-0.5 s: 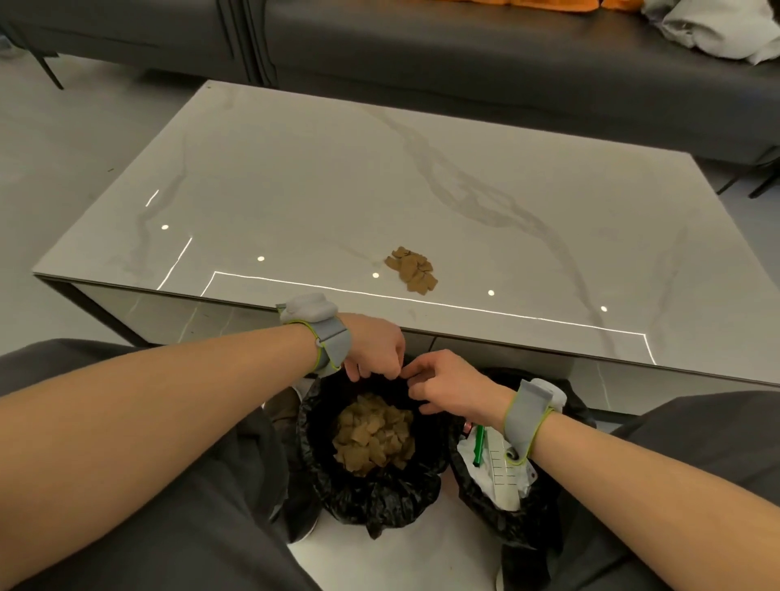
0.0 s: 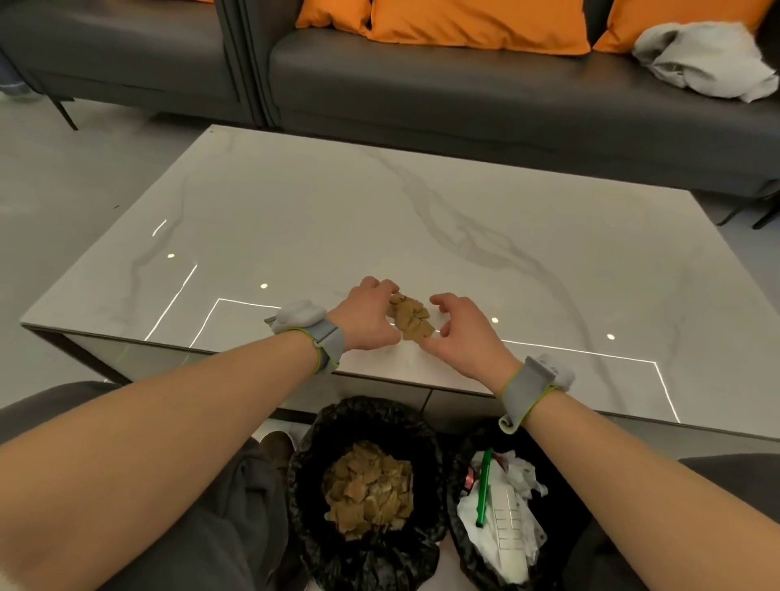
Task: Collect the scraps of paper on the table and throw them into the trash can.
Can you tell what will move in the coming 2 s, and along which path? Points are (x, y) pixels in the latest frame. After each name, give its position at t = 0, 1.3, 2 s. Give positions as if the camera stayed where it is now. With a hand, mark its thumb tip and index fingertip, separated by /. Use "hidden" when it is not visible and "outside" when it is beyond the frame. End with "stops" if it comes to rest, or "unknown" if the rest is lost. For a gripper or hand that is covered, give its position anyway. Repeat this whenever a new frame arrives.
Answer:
small pile of brown paper scraps: (412, 317) (406, 351) (388, 469)
left hand: (398, 331)/(395, 287) (399, 351)/(396, 343) (385, 469)/(383, 440)
right hand: (420, 338)/(430, 299) (407, 355)/(404, 352) (398, 471)/(387, 451)

